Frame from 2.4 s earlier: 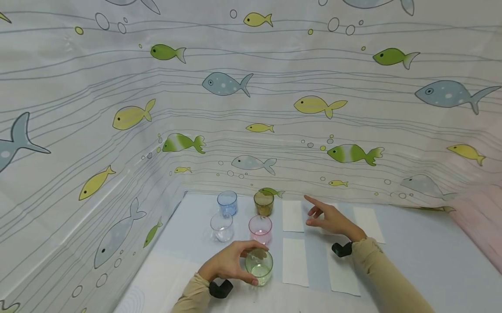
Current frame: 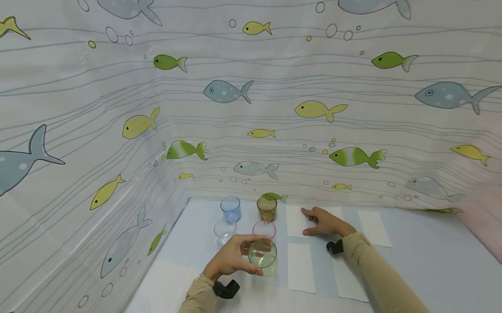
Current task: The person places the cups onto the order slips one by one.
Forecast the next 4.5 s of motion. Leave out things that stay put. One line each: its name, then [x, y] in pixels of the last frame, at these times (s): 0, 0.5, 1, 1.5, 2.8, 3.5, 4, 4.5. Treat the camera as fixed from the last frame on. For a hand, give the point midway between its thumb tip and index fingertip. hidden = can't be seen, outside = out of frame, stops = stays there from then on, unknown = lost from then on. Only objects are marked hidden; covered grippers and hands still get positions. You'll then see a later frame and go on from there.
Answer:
green transparent cup: [263, 256] [261, 211] [273, 198] [285, 199] [301, 209] stops
left hand: [262, 258] [259, 212] [272, 197] [285, 198] [300, 209] [297, 208] stops

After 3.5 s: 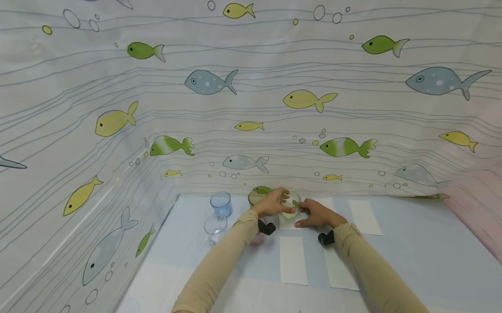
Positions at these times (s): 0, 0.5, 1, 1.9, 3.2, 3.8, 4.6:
left hand: [289, 202] [288, 201] [286, 200] [266, 209] [258, 229] stops
right hand: [293, 220] [292, 220] [292, 220] [292, 220] [293, 222] [299, 204] [330, 215]

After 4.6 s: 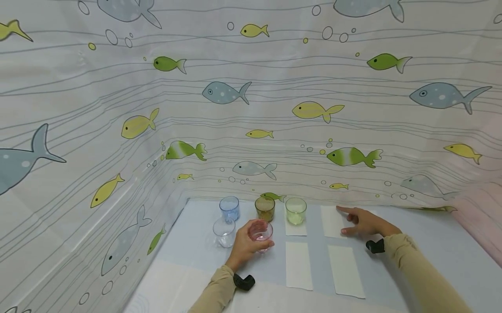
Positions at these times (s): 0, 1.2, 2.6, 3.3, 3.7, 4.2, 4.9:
pink transparent cup: [260, 235] [260, 235] [261, 233] [271, 220] [288, 206] [306, 196] [325, 204]
left hand: [264, 234] [265, 234] [266, 232] [276, 220] [293, 207] [310, 195] [329, 200]

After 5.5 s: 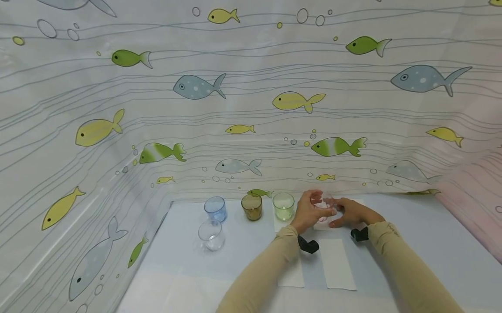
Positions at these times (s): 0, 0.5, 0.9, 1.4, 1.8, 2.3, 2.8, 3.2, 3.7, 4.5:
left hand: [325, 201] [325, 201] [325, 200] [321, 201] [320, 193] [290, 191] [227, 197] [217, 201] [205, 221] [207, 227]
right hand: [325, 215] [325, 215] [325, 215] [325, 216] [325, 216] [327, 216] [326, 217] [327, 217] [326, 216] [331, 205]

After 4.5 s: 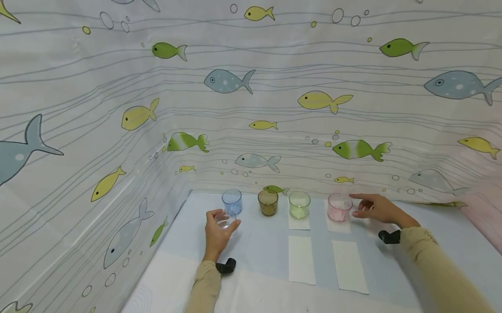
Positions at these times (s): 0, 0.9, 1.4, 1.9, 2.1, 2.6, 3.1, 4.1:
clear colorless cup: [224, 223] [225, 224] [225, 225] [225, 224] [226, 225] [223, 222] [241, 209] [311, 183]
left hand: [225, 217] [224, 220] [224, 221] [224, 221] [224, 220] [222, 215] [241, 206] [312, 182]
right hand: [349, 207] [378, 221] stops

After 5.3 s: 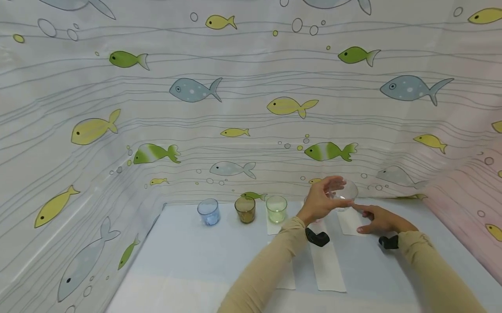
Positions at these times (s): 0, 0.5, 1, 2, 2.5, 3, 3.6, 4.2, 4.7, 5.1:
clear colorless cup: [344, 194] [356, 205] [357, 213] stops
left hand: [345, 191] [357, 198] [357, 207] [355, 207] [350, 208] [360, 203] [307, 200] [243, 194] [218, 206] [204, 208]

